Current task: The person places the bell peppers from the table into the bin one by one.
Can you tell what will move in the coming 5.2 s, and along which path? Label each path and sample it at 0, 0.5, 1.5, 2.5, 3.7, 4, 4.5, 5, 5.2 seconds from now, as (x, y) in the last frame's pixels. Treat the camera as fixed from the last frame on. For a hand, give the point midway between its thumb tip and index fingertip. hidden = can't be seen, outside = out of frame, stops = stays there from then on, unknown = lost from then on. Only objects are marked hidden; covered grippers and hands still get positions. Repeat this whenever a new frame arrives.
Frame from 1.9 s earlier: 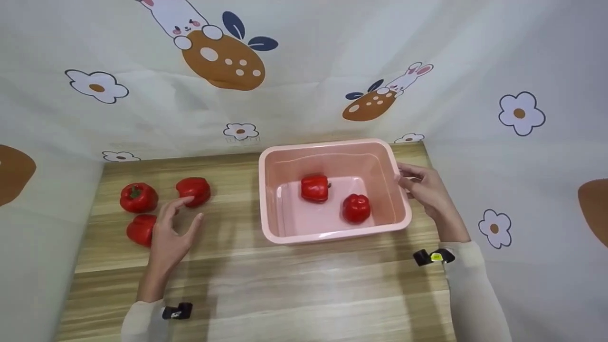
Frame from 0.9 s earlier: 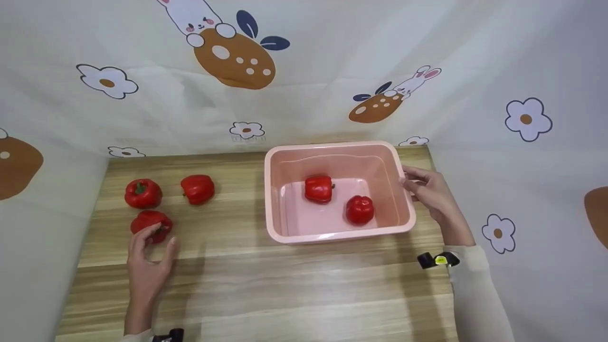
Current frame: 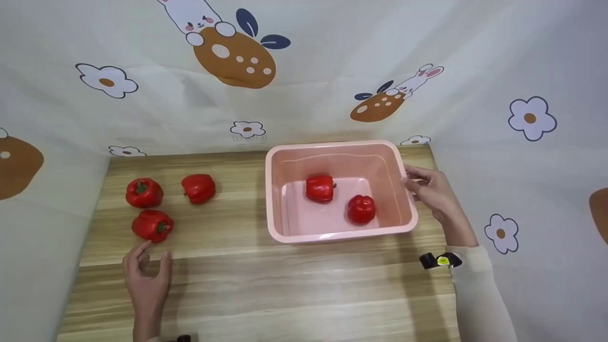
red bell pepper: (152, 225) (152, 225) (152, 220) (154, 222) (155, 223) (154, 226) (155, 224) (161, 218) (163, 215)
left hand: (156, 251) (156, 242) (154, 221) (157, 219) (156, 220) (155, 222) (155, 218) (163, 213) (166, 211)

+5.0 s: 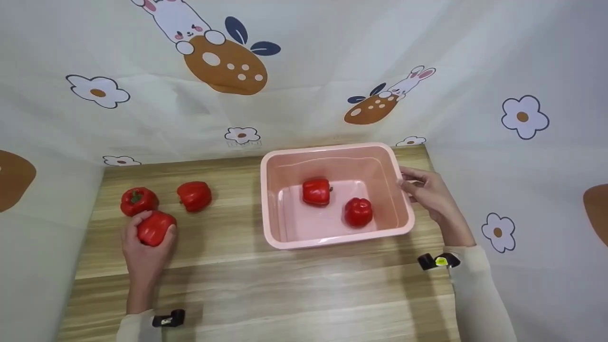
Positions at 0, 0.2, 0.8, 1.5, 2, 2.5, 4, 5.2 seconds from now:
red bell pepper: (156, 228) (158, 225) (168, 221) (183, 212) (210, 203) (230, 189) (282, 157) (322, 176)
left hand: (158, 222) (161, 220) (170, 217) (188, 207) (212, 198) (231, 185) (283, 157) (318, 179)

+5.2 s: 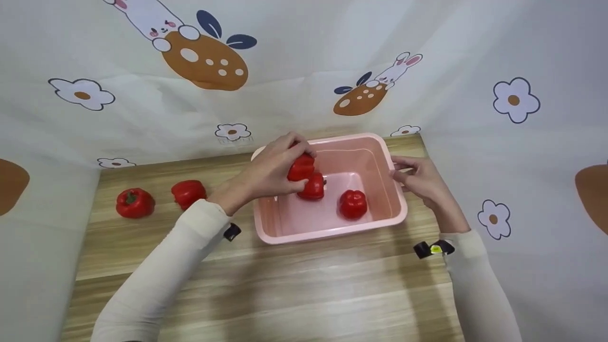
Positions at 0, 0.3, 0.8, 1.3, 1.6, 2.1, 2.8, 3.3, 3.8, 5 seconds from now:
red bell pepper: (301, 168) (302, 170) (300, 217) stops
left hand: (307, 172) (309, 175) (302, 161) (286, 165) (269, 168) (241, 170) (218, 180) (203, 186) (189, 195) (181, 208)

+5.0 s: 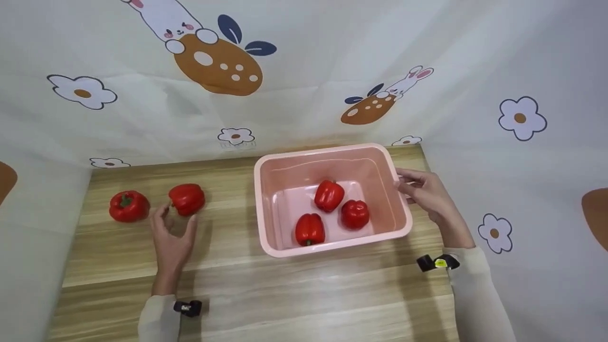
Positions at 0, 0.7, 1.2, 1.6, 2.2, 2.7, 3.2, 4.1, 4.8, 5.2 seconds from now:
red bell pepper: (186, 199) (186, 199) (192, 193) (192, 193) (186, 204) (186, 211) (186, 211) (194, 208) (203, 202) (208, 194)
left hand: (179, 213) (182, 200) (189, 193) (189, 194) (185, 202) (185, 206) (185, 207) (194, 201) (203, 193) (208, 185)

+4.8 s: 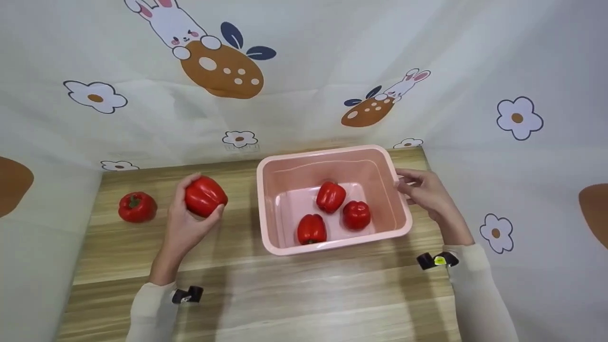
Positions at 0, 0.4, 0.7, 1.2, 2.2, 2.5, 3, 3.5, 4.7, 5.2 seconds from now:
red bell pepper: (205, 196) (210, 188) (215, 183) (228, 173) (260, 162) (269, 164) (285, 166) (296, 169) (292, 205) (292, 205)
left hand: (207, 193) (212, 185) (219, 180) (232, 171) (265, 162) (275, 165) (289, 168) (301, 172) (320, 172) (299, 169)

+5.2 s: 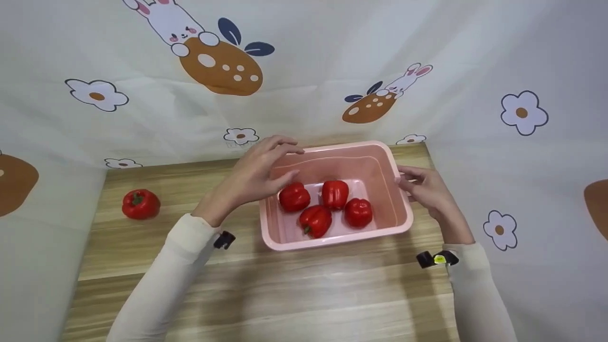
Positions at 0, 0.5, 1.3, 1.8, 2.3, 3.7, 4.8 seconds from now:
left hand: (299, 166) (264, 166) (217, 183) (188, 199) (173, 221) (140, 218) (140, 203)

